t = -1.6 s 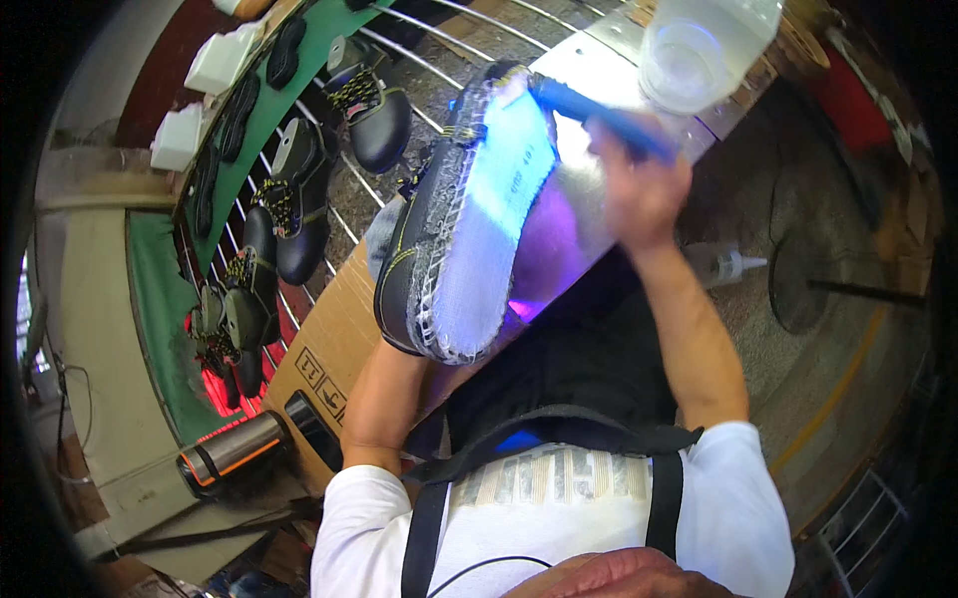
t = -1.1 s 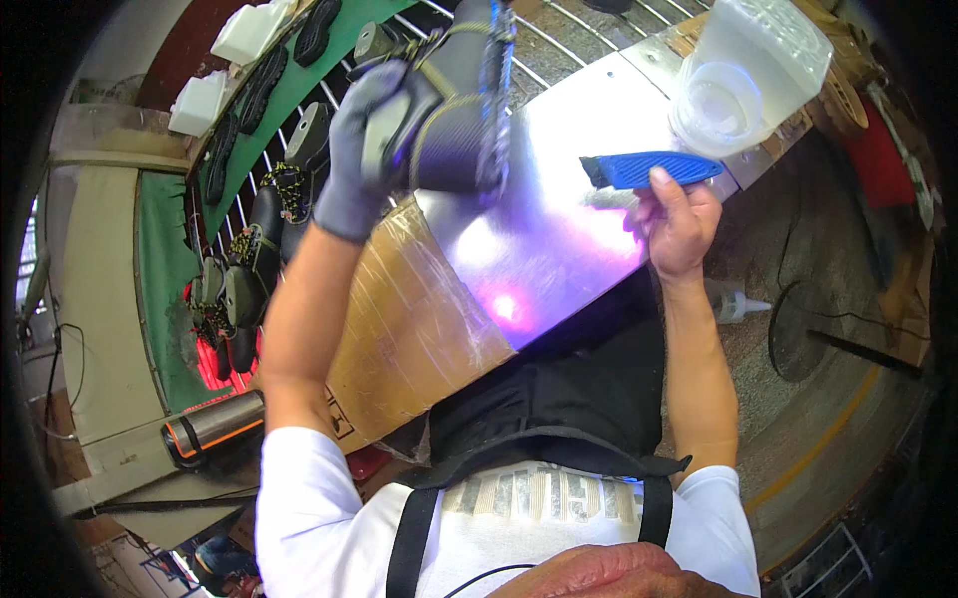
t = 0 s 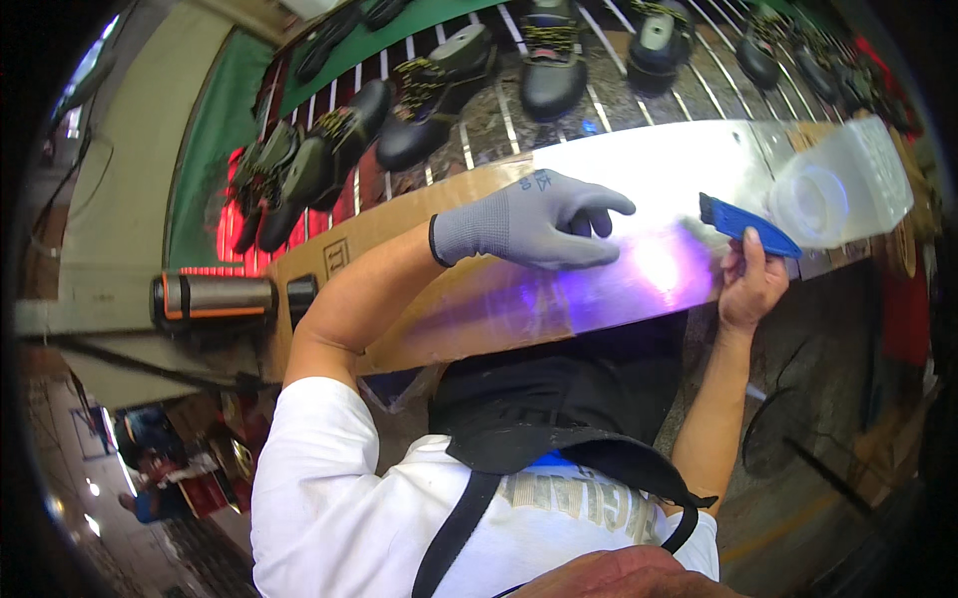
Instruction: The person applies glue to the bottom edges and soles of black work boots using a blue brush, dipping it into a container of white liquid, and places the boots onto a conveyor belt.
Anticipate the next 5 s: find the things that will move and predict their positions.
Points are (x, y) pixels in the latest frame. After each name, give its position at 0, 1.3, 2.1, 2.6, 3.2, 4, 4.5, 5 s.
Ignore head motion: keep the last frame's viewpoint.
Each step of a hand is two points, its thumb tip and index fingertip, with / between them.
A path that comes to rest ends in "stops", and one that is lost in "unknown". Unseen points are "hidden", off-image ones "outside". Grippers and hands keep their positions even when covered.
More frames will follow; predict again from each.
blue glue brush: (748, 226) (758, 228) (852, 241) (827, 207) (793, 250) (714, 226) (676, 267) (648, 260)
black work boot: (341, 142) (322, 133) (609, 186) (586, 226) (558, 231) (544, 245) (540, 244) (534, 244)
left hand: (603, 249)/(620, 208) (364, 133)/(316, 91) (629, 234)/(630, 120) (583, 239)/(586, 168) (491, 237)/(508, 185) (460, 277)/(483, 206) (458, 268)/(485, 197) (463, 262)/(480, 200)
right hand: (753, 228)/(745, 230) (765, 234)/(759, 228) (849, 240)/(846, 243) (824, 212)/(828, 212) (801, 256)/(791, 249) (730, 231)/(729, 224) (670, 282)/(686, 265) (651, 278)/(669, 264)

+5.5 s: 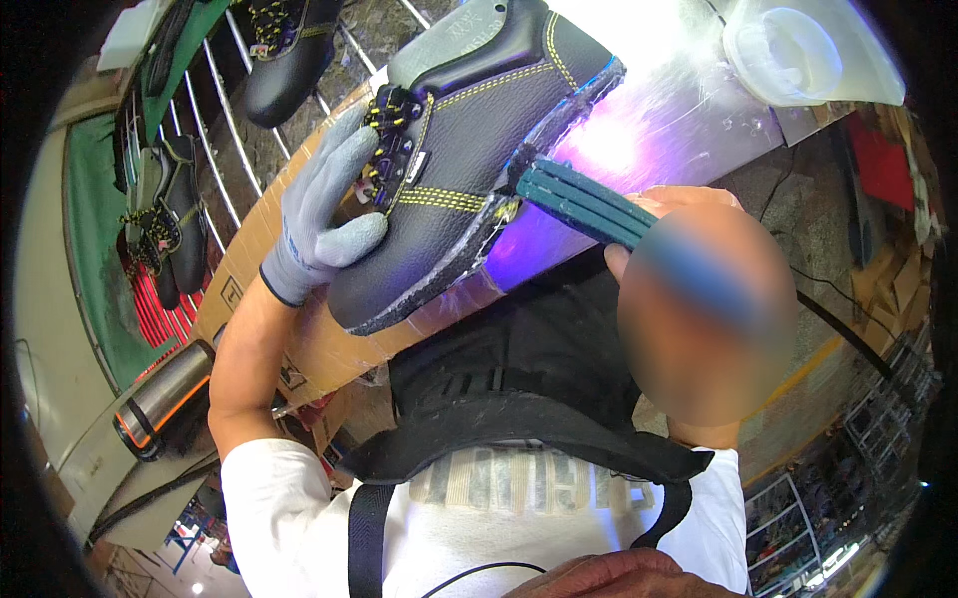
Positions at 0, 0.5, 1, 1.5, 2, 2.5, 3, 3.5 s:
blue glue brush: (629, 229) (671, 169) (807, 57) (808, 112) (637, 227) (650, 165) (551, 323) (713, 248)
black work boot: (464, 161) (450, 162) (453, 136) (468, 119) (471, 136) (463, 147) (446, 164) (431, 228)
left hand: (377, 222)/(372, 128) (365, 203)/(359, 124) (386, 185)/(368, 146) (407, 168)/(411, 121) (398, 175)/(417, 140) (395, 185)/(412, 152) (411, 175)/(389, 152) (435, 265)/(401, 192)
right hand: (610, 241)/(641, 201) (665, 169)/(680, 152) (812, 58)/(814, 54) (830, 133)/(814, 117) (634, 245)/(650, 208) (633, 198)/(654, 154) (535, 319)/(552, 300) (714, 297)/(721, 258)

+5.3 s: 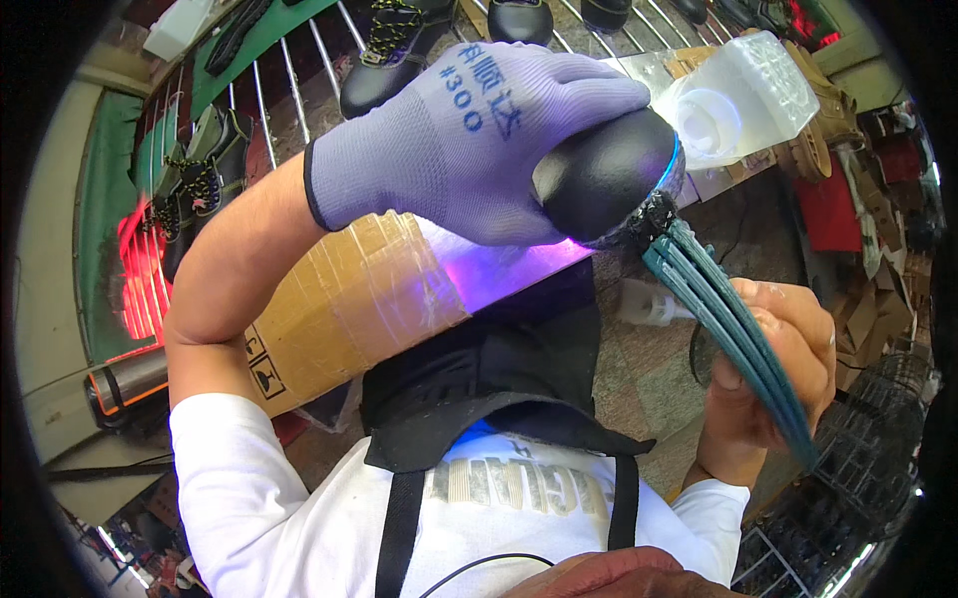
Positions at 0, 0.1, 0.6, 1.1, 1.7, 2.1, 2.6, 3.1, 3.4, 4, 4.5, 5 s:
blue glue brush: (729, 329) (717, 325) (683, 249) (736, 138) (717, 141) (681, 164) (666, 157) (580, 267) (632, 202) (630, 208) (531, 272) (559, 249)
black work boot: (606, 172) (609, 158) (616, 77) (428, 62) (448, 182) (456, 210) (452, 218) (445, 221) (437, 221) (436, 231) (425, 231) (413, 234)
left hand: (572, 208)/(647, 105) (583, 196)/(644, 101) (568, 135)/(642, 44) (343, 45)/outside (398, 149)/(439, 141) (389, 192)/(434, 158) (371, 213)/(435, 171) (366, 207)/(424, 164) (361, 200)/(418, 165) (359, 216)/(408, 171) (361, 196)/(409, 163) (359, 203)/(405, 170)
right hand: (710, 359)/(756, 315) (698, 344)/(748, 310) (695, 241)/(709, 220) (730, 143)/(735, 143) (726, 147)/(718, 143) (693, 175)/(688, 158) (674, 170)/(673, 153) (554, 276)/(574, 247) (624, 222)/(641, 196) (611, 229)/(631, 205) (530, 297)/(547, 265) (542, 265)/(561, 239)

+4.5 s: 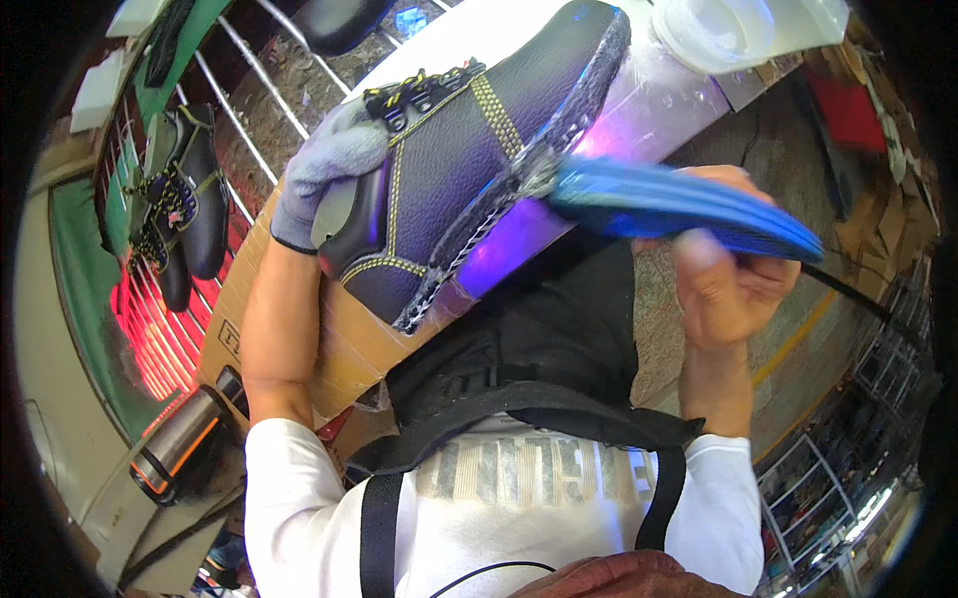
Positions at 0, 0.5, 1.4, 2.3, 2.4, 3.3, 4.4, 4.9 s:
blue glue brush: (677, 206) (715, 165) (614, 282) (590, 206) (592, 245) (662, 231) (663, 270) (645, 244)
black work boot: (472, 164) (460, 170) (449, 180) (396, 183) (375, 212) (344, 224) (338, 129) (316, 130)
left hand: (372, 135)/(426, 83) (372, 145)/(423, 91) (359, 143)/(406, 90) (300, 126)/(383, 86) (258, 168)/(317, 118) (215, 179)/(245, 96) (304, 128)/(374, 42) (246, 157)/(346, 67)
right hand: (680, 246)/(698, 195) (680, 193)/(702, 155) (545, 312)/(557, 284) (566, 288)/(569, 235) (565, 330)/(569, 286) (641, 376)/(646, 328) (660, 397)/(677, 430) (646, 347)/(633, 367)

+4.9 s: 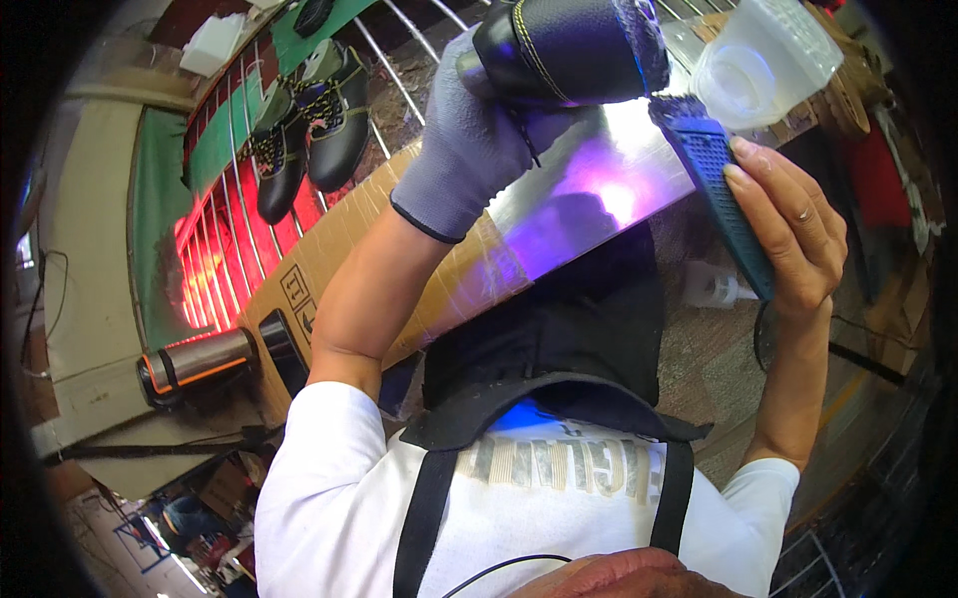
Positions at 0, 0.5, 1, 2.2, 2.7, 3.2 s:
blue glue brush: (716, 187) (643, 100) (561, 189) (746, 99) (682, 88) hidden
black work boot: (566, 52) (489, 174) (396, 120) (419, 55) (419, 55) hidden
left hand: (517, 47)/(566, 40) (423, 166)/(489, 141) (332, 110)/(360, 94) (506, 178)/(505, 127) (485, 163)/(490, 124) (330, 181)/(321, 150)
right hand: (734, 192)/(733, 159) (652, 104)/(638, 102) (540, 193)/(539, 177) (735, 79)/(743, 72) (692, 347)/(688, 354) (603, 356)/(617, 352)

